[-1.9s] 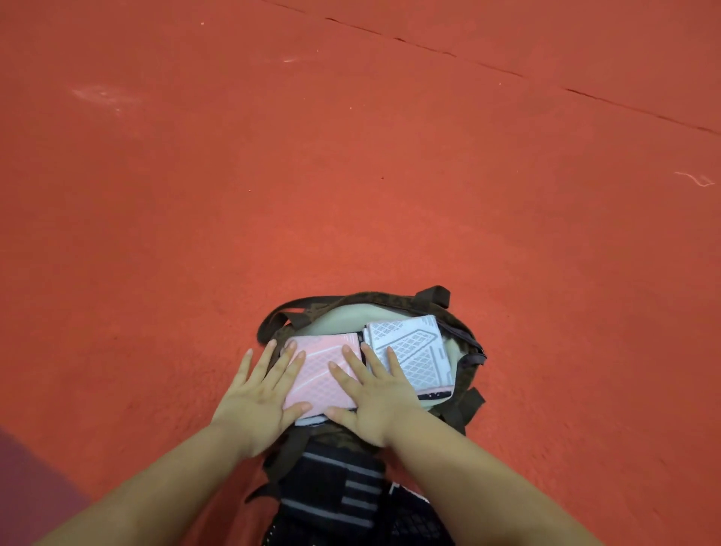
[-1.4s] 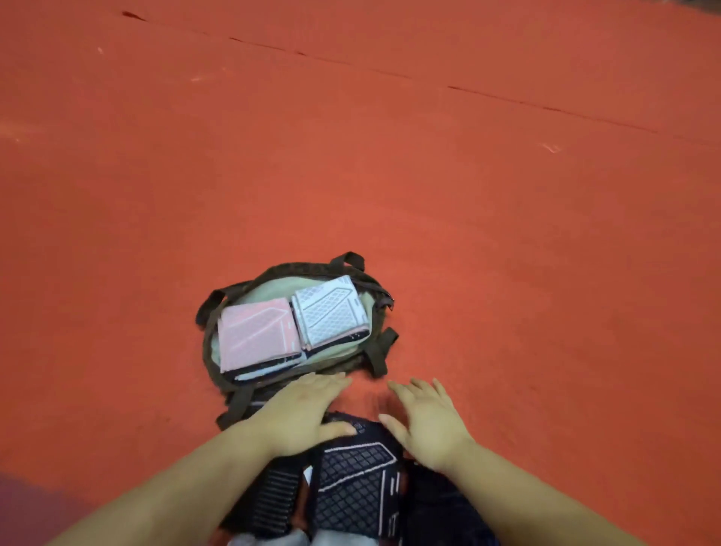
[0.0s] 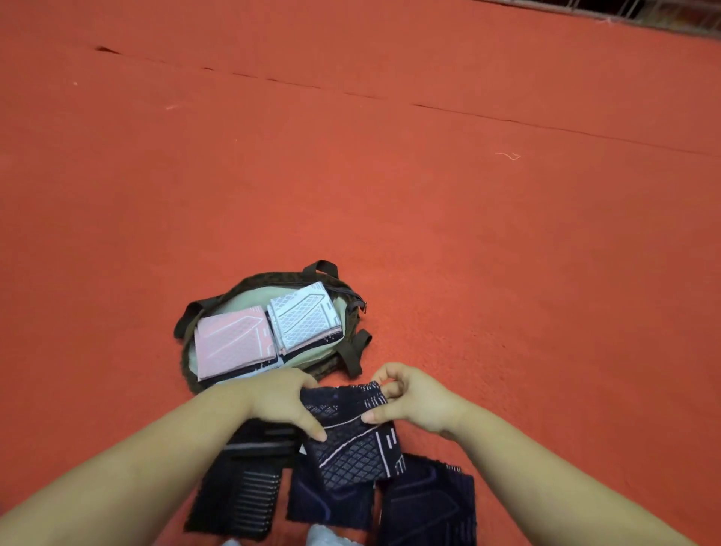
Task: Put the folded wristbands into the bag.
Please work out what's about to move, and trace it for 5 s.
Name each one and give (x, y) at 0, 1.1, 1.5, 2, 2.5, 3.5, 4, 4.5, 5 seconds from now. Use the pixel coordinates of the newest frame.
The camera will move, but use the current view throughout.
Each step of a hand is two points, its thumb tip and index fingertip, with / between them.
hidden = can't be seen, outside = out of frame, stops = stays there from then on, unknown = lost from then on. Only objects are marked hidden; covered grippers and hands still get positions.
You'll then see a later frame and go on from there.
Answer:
black wristband with pink lines: (353, 433) (301, 309) (301, 312) (298, 298) stops
navy wristband with purple lines: (330, 502) (330, 502) (330, 502) (330, 502) (330, 502) (330, 482) (339, 379) (320, 343) (269, 325)
left hand: (326, 436)/(319, 411) (302, 317)/(261, 284) (308, 325)/(281, 322) (307, 320)/(285, 290) (343, 439)/(342, 403) (335, 461)/(338, 403) (306, 336)/(323, 341) (287, 325)/(307, 325) (241, 319)/(241, 303)
right hand: (367, 424)/(373, 393) (314, 299)/(321, 270) (308, 313)/(320, 308) (310, 313)/(313, 284) (379, 388)/(388, 360) (347, 456)/(355, 430) (362, 346)/(360, 325) (335, 297)/(327, 305) (274, 301)/(300, 275)

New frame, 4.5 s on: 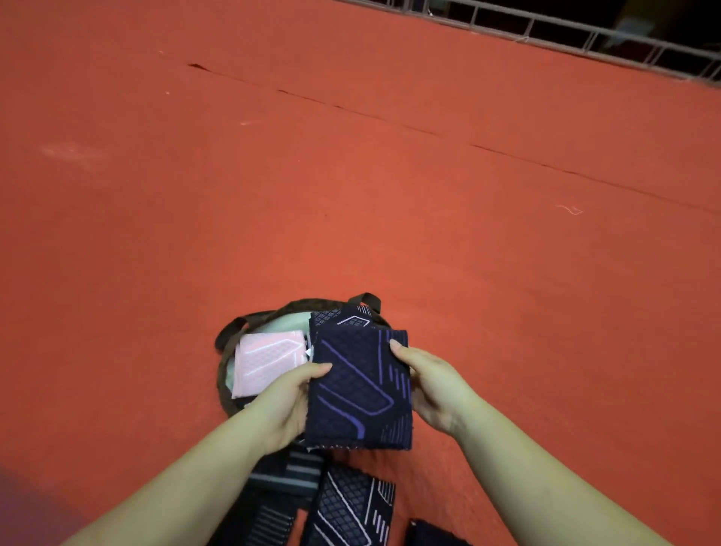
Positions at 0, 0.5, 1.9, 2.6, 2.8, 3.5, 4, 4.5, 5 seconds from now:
navy wristband with purple lines: (359, 387) (308, 354) (270, 354) stops
black wristband with pink lines: (351, 508) (351, 508) (351, 508) (357, 517) (382, 448) (344, 338) stops
navy wristband with purple lines: (434, 536) (434, 536) (434, 536) (434, 536) (434, 536) (434, 536) (434, 536) (434, 536) outside
left hand: (335, 369)/(352, 369) (285, 347)/(288, 330) (287, 377)/(289, 367) (362, 485)/(360, 456) (373, 436)/(362, 427) (340, 335)/(321, 298) (350, 340)/(326, 310) (429, 502)/(420, 458) outside
right hand: (386, 347)/(375, 352) (321, 336)/(348, 311) (329, 387)/(332, 366) (374, 487)/(383, 481) (391, 415)/(398, 415) (354, 333)/(367, 306) (351, 348)/(365, 319) (451, 476)/(461, 449) outside

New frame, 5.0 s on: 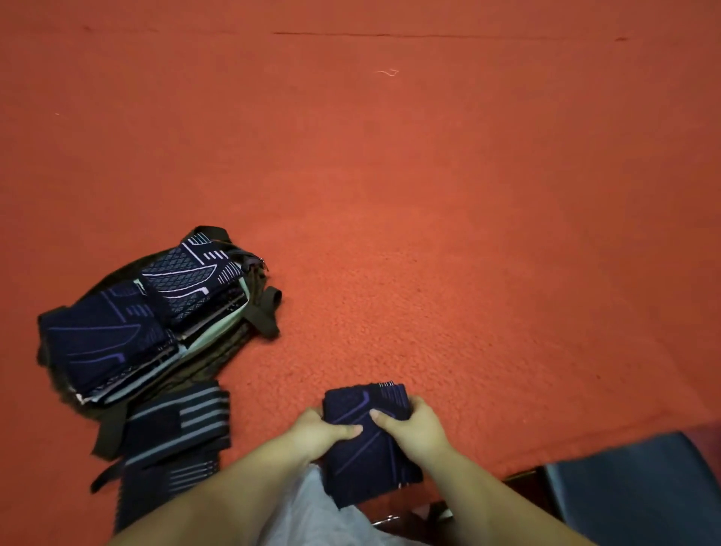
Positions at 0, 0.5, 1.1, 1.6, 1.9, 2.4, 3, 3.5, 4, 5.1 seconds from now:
navy wristband with purple lines: (371, 442) (334, 355) (314, 346) (198, 275) (175, 263) (178, 277) (181, 267) stops
black wristband with white lines: hidden hidden (318, 360) (318, 360) (318, 360) (318, 360) (327, 348) (314, 352) (224, 300) (101, 327)
left hand: (369, 433)/(350, 419) (323, 341)/(317, 339) (306, 344)/(303, 335) (166, 285)/(181, 278) (152, 274)/(145, 264) (156, 294)/(139, 275) (306, 359)/(303, 351) (302, 337)/(316, 348) (207, 315)/(220, 300) (64, 334)/(10, 324)
right hand: (370, 416)/(388, 405) (342, 338)/(351, 323) (317, 339)/(323, 324) (210, 252)/(217, 240) (183, 243)/(198, 201) (196, 277)/(195, 240) (341, 336)/(358, 325) (317, 342)/(324, 337) (239, 276)/(240, 274) (112, 318)/(131, 291)

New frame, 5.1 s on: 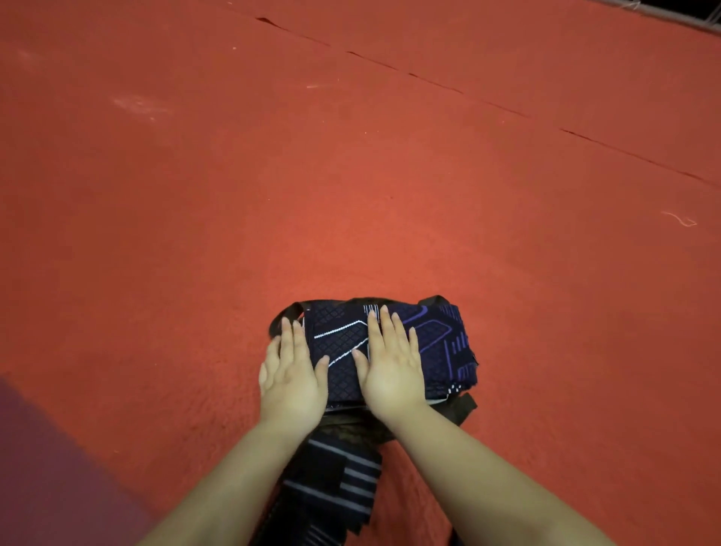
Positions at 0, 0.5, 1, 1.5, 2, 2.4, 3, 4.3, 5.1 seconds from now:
black wristband with white lines: (473, 531) (473, 531) (473, 531) (485, 514) (503, 485) (442, 347) (415, 344) (410, 327) (410, 327)
black wrist wrap with gray stripes: (332, 476) (332, 476) (332, 476) (332, 476) (332, 476) (332, 476) (332, 476) (370, 475) (469, 462)
left hand: (322, 347)/(294, 313) (371, 356)/(357, 311) (396, 365)/(381, 321) (474, 502)/(461, 477) (517, 479)/(522, 476) (431, 350)/(422, 329) (425, 366)/(398, 323) (334, 457)/(292, 461) (471, 411)/(482, 404)
right hand: (355, 353)/(371, 330) (387, 364)/(407, 320) (421, 385)/(424, 337) (535, 515)/(558, 506) (560, 470)/(548, 469) (478, 358)/(496, 316) (435, 365)/(448, 327) (388, 458)/(387, 463) (480, 460)/(475, 409)

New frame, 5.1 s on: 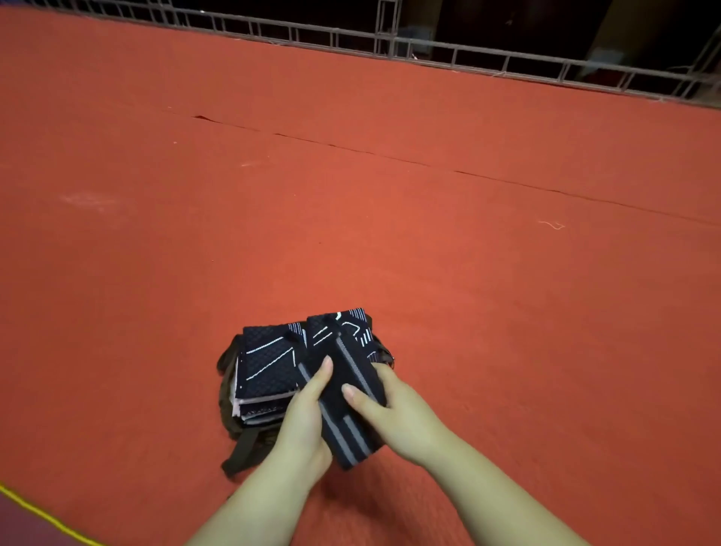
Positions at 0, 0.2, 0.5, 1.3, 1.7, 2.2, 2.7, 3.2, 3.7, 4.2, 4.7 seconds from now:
black wrist wrap with gray stripes: (344, 400) (335, 391) (340, 334) stops
black wristband with thin stripes: (260, 545) (260, 545) (260, 545) (260, 545) (260, 545) (260, 543) (288, 463) (297, 388) (267, 367) (281, 352) (270, 352)
left hand: (336, 362)/(359, 365) (326, 345)/(338, 350) (336, 319)/(332, 305) (324, 332)/(313, 303) (246, 455)/(242, 450) (253, 529)/(232, 530) (278, 450)/(290, 441) (293, 360)/(304, 360) (247, 345)/(252, 359) (259, 334)/(245, 333) (221, 359)/(222, 364)
right hand: (340, 388)/(350, 367) (336, 376)/(345, 358) (343, 321)/(355, 332) (335, 337)/(350, 307) (306, 430)/(315, 406) outside/(290, 520) (283, 468)/(289, 449) (291, 383)/(309, 378) (264, 357)/(287, 328) (276, 345)/(302, 317) (239, 358)/(266, 342)

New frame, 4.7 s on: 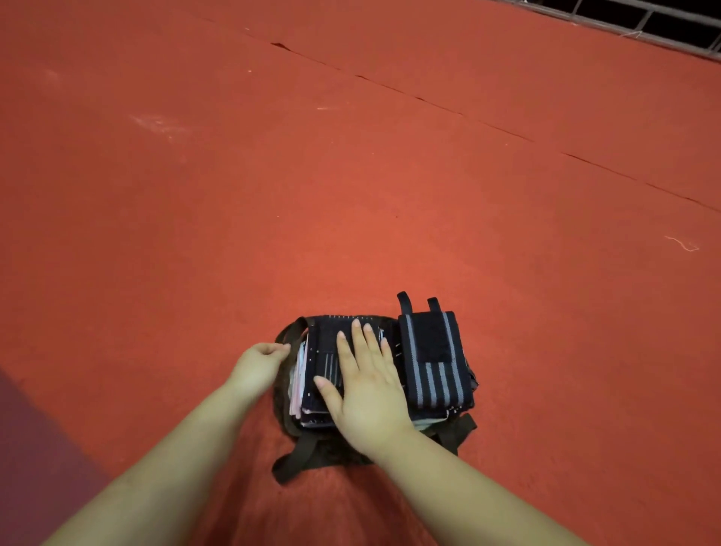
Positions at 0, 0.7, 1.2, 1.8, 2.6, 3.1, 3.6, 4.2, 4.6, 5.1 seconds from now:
black wrist wrap with gray stripes: (434, 359) (434, 359) (434, 359) (434, 359) (439, 354) (438, 351) (429, 355) (429, 354) (423, 352) (416, 351)
olive brown bag: (372, 394) (372, 392) (368, 388) (369, 389) (400, 380) (405, 369) (412, 367) (423, 369) (428, 372) (458, 368)
left hand: (285, 347)/(284, 351) (295, 331)/(303, 341) (287, 321)/(301, 330) (296, 325)/(308, 336) (498, 391)/(456, 327) (484, 380)/(451, 328) (466, 371)/(454, 323) (478, 378)/(452, 326) (479, 381)/(465, 351) (487, 370)/(473, 357)
right hand: (316, 368)/(342, 343) (309, 386)/(329, 331) (290, 415)/(326, 336) (298, 412)/(327, 331) (484, 369)/(483, 372) (445, 360)/(441, 361) (449, 339)/(449, 348) (451, 341)/(448, 353) (454, 368)/(451, 367) (494, 342)/(490, 350)

